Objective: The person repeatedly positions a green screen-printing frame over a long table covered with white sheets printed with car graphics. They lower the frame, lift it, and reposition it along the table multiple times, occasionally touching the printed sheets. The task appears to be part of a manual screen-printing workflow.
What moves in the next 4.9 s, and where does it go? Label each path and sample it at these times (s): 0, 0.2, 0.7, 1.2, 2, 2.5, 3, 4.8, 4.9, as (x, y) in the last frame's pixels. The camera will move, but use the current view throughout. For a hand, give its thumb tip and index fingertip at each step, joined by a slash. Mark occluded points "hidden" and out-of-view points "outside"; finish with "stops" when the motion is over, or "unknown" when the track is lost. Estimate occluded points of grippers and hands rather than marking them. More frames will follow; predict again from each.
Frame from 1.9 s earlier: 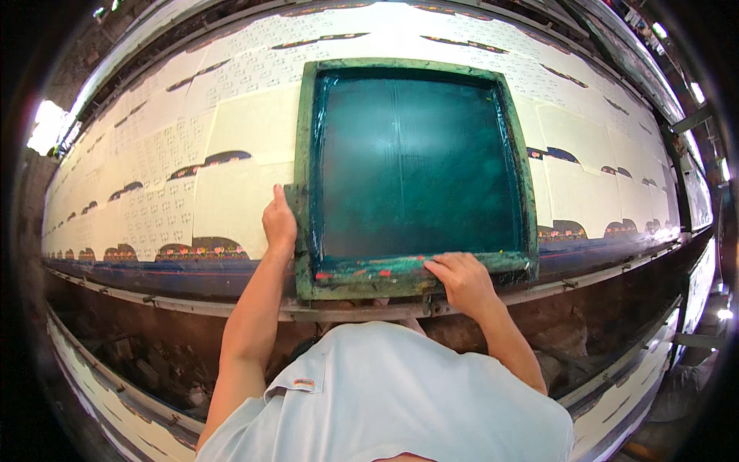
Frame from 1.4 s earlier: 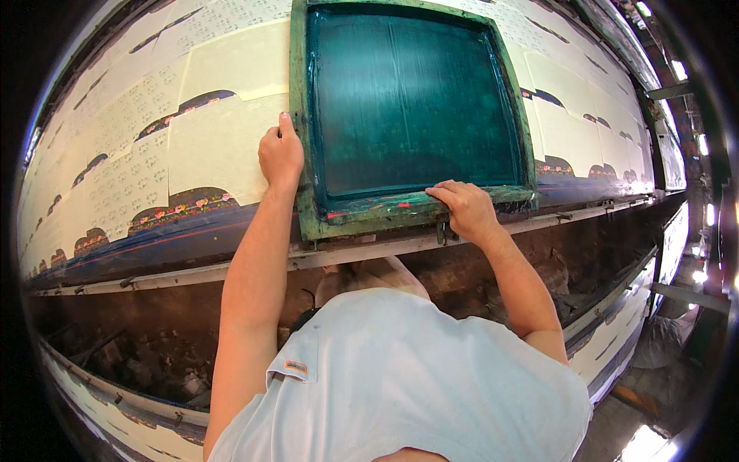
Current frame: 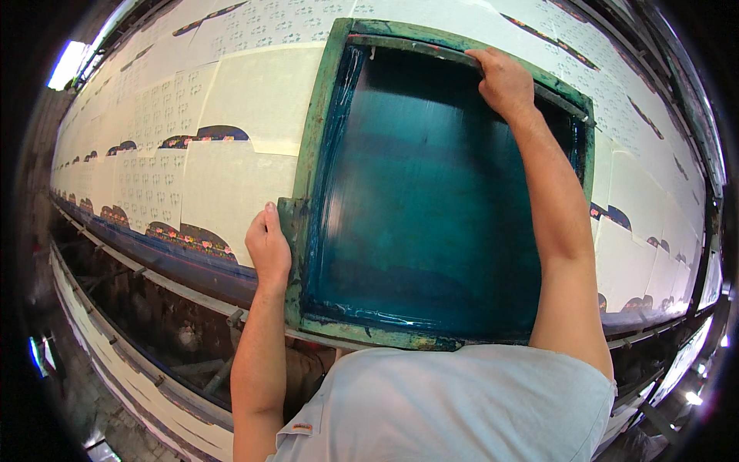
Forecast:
green screen-printing frame: (445, 185) (440, 186) (443, 202) (443, 212) (443, 184) (422, 178) (413, 180) (426, 182) (464, 201)
paint-stained squeegee: (473, 60) (469, 64) (477, 116) (443, 265) (446, 330) stops
left hand: (268, 203)/(279, 224) (267, 205)/(280, 223) (269, 192)/(281, 206) (274, 179)/(287, 189) (267, 175)/(270, 184) (247, 190)/(245, 204) (242, 198)/(239, 210) (253, 191)/(254, 209) (254, 185)/(261, 203)
right hand: (486, 72)/(469, 53) (483, 71)/(467, 55) (485, 122)/(471, 109) (450, 278)/(439, 263) (525, 293)/(537, 279) (613, 188)/(617, 172) (605, 152)/(612, 141) (567, 262)/(576, 249) (541, 296)/(551, 279)

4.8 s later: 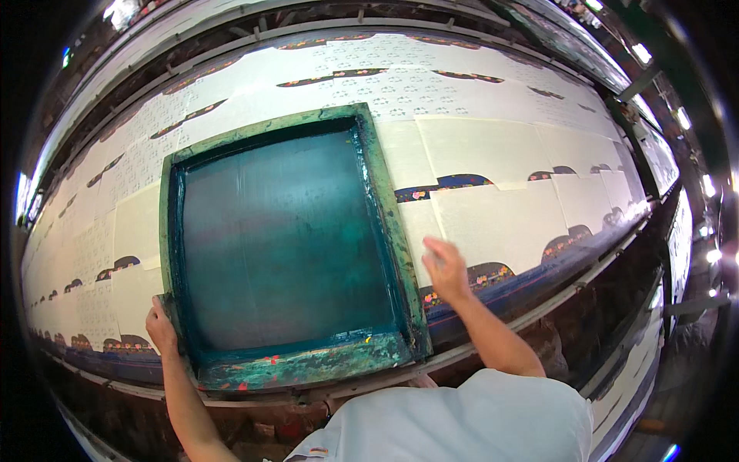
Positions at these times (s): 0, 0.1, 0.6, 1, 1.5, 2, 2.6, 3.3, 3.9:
green screen-printing frame: (283, 248) (287, 248) (283, 251) (296, 242) (449, 200) (525, 200) (519, 192) (524, 199) (525, 201)
paint-stained squeegee: (303, 365) (303, 365) (303, 365) (303, 365) (303, 365) (303, 365) (303, 365) (303, 365) (546, 273)
left hand: (154, 293)/(163, 309) (155, 289)/(168, 304) (155, 280)/(174, 288) (142, 274)/(169, 288) (189, 228)/(233, 239) (375, 223)/(393, 231) (434, 223)/(434, 260) (441, 220)/(429, 253) (451, 221)/(433, 247)
right hand: (424, 252)/(427, 234) (412, 297)/(418, 276) (408, 293)/(420, 261) (427, 282)/(433, 251) (546, 233)/(548, 209) (579, 233)/(582, 210) (582, 224)/(585, 201) (585, 224)/(587, 206) (574, 272)/(568, 263)

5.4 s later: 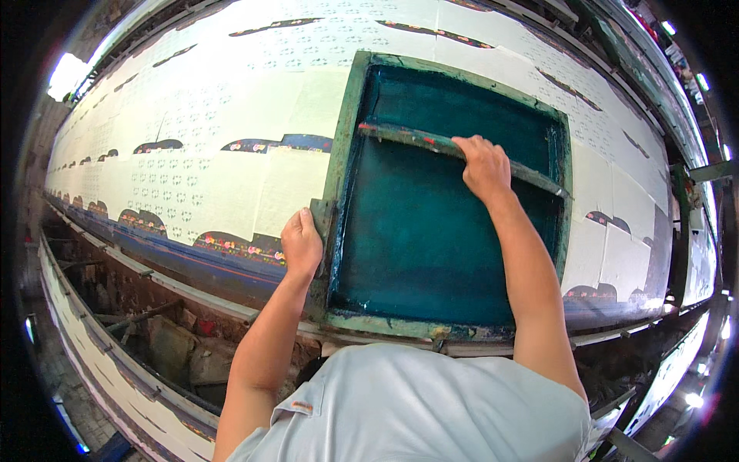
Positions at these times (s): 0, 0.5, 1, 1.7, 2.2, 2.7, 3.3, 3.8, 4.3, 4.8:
green screen-printing frame: (453, 199) (442, 191) (431, 197) (455, 196) (454, 194) (439, 191) (449, 205) (461, 200) (509, 202) (594, 222)
paint-stained squeegee: (468, 152) (480, 92) (477, 100) (461, 244) (448, 272) (625, 320) stops
left hand: (303, 209)/(311, 221) (306, 209)/(312, 222) (305, 207)/(311, 221) (316, 194)/(321, 204) (316, 186)/(320, 194) (292, 195)/(291, 202) (294, 195)/(292, 203) (289, 184)/(290, 197) (304, 169)/(322, 189) (503, 182)/(470, 188)
right hand: (472, 158)/(456, 142) (488, 99)/(469, 82) (479, 108)/(471, 93) (459, 271)/(447, 257) (425, 324)/(434, 295) (516, 320)/(523, 310) (539, 281)/(556, 260) (541, 278)/(562, 254) (585, 271)/(601, 246) (633, 274)/(643, 254)

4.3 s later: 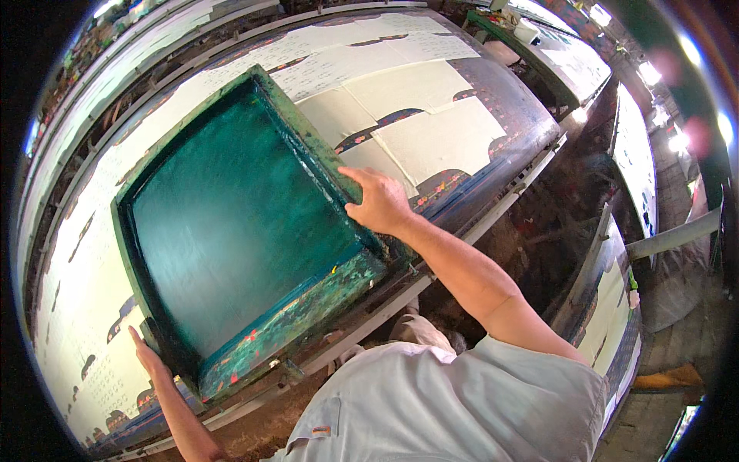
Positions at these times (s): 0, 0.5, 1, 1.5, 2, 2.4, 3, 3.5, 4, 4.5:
green screen-printing frame: (242, 225) (358, 144) (424, 125) (429, 124) (423, 131) (422, 135) (422, 121) stops
left hand: (128, 325)/(153, 325) (184, 239)/(202, 250) (313, 190)/(328, 200) (345, 182)/(355, 204) (361, 178)/(368, 209) (365, 175)/(369, 202) (277, 169)/(258, 163) (235, 158)/(216, 154) (183, 177)/(176, 165) (175, 205)/(182, 197)
right hand: (350, 205)/(342, 169) (456, 138)/(449, 112) (496, 133)/(492, 111) (506, 132)/(499, 112) (503, 135)/(498, 113) (505, 130)/(502, 112) (516, 148)/(507, 136) (506, 173)/(500, 166) (518, 184)/(512, 179) (505, 182)/(499, 177)

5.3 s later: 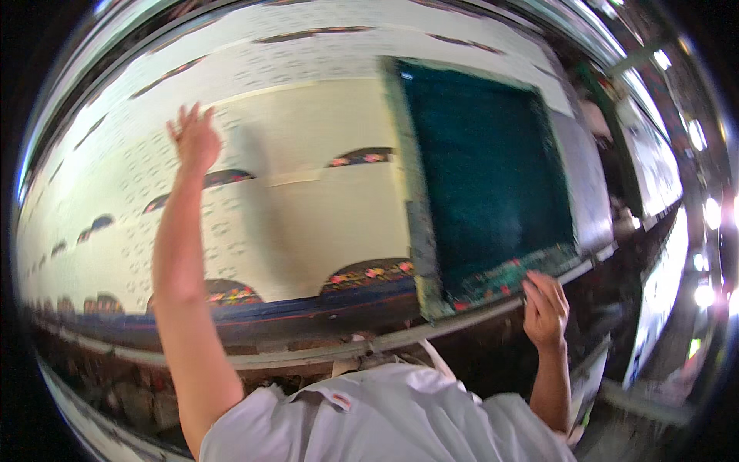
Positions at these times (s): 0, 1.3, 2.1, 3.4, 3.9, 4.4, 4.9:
green screen-printing frame: (485, 179) (491, 178) (491, 181) (499, 172) (497, 178) (492, 190) (492, 187)
paint-stained squeegee: (514, 275) (515, 260) (506, 226) (471, 82) (472, 96) (498, 207) (510, 267)
left hand: (206, 134)/(209, 109) (371, 200)/(365, 212) (377, 199)/(372, 206) (376, 217)/(373, 231) (372, 212)/(368, 225) (374, 196)/(368, 204) (369, 190)/(357, 192)
right hand: (534, 292)/(528, 284) (520, 257)/(508, 249) (516, 227)/(503, 215) (478, 89)/(464, 77) (480, 98)/(462, 89) (513, 209)/(498, 201) (509, 284)/(507, 260)

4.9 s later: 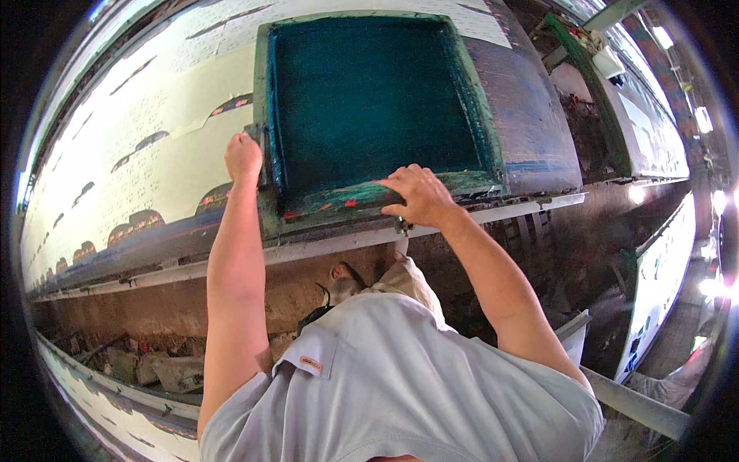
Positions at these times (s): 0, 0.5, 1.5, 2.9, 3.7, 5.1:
green screen-printing frame: (372, 113) (380, 110) (379, 100) (374, 410) (480, 436) (524, 419)
left hand: (242, 130)/(243, 136) (234, 137)/(229, 153) (220, 120)/(233, 154) outside (544, 447)/(533, 426) (576, 405)/(566, 393)
right hand: (387, 212)/(383, 184) (480, 155)/(494, 133) (511, 138)/(516, 114) (363, 91)/(316, 55) (320, 420)/(301, 449) (456, 441)/(446, 458)

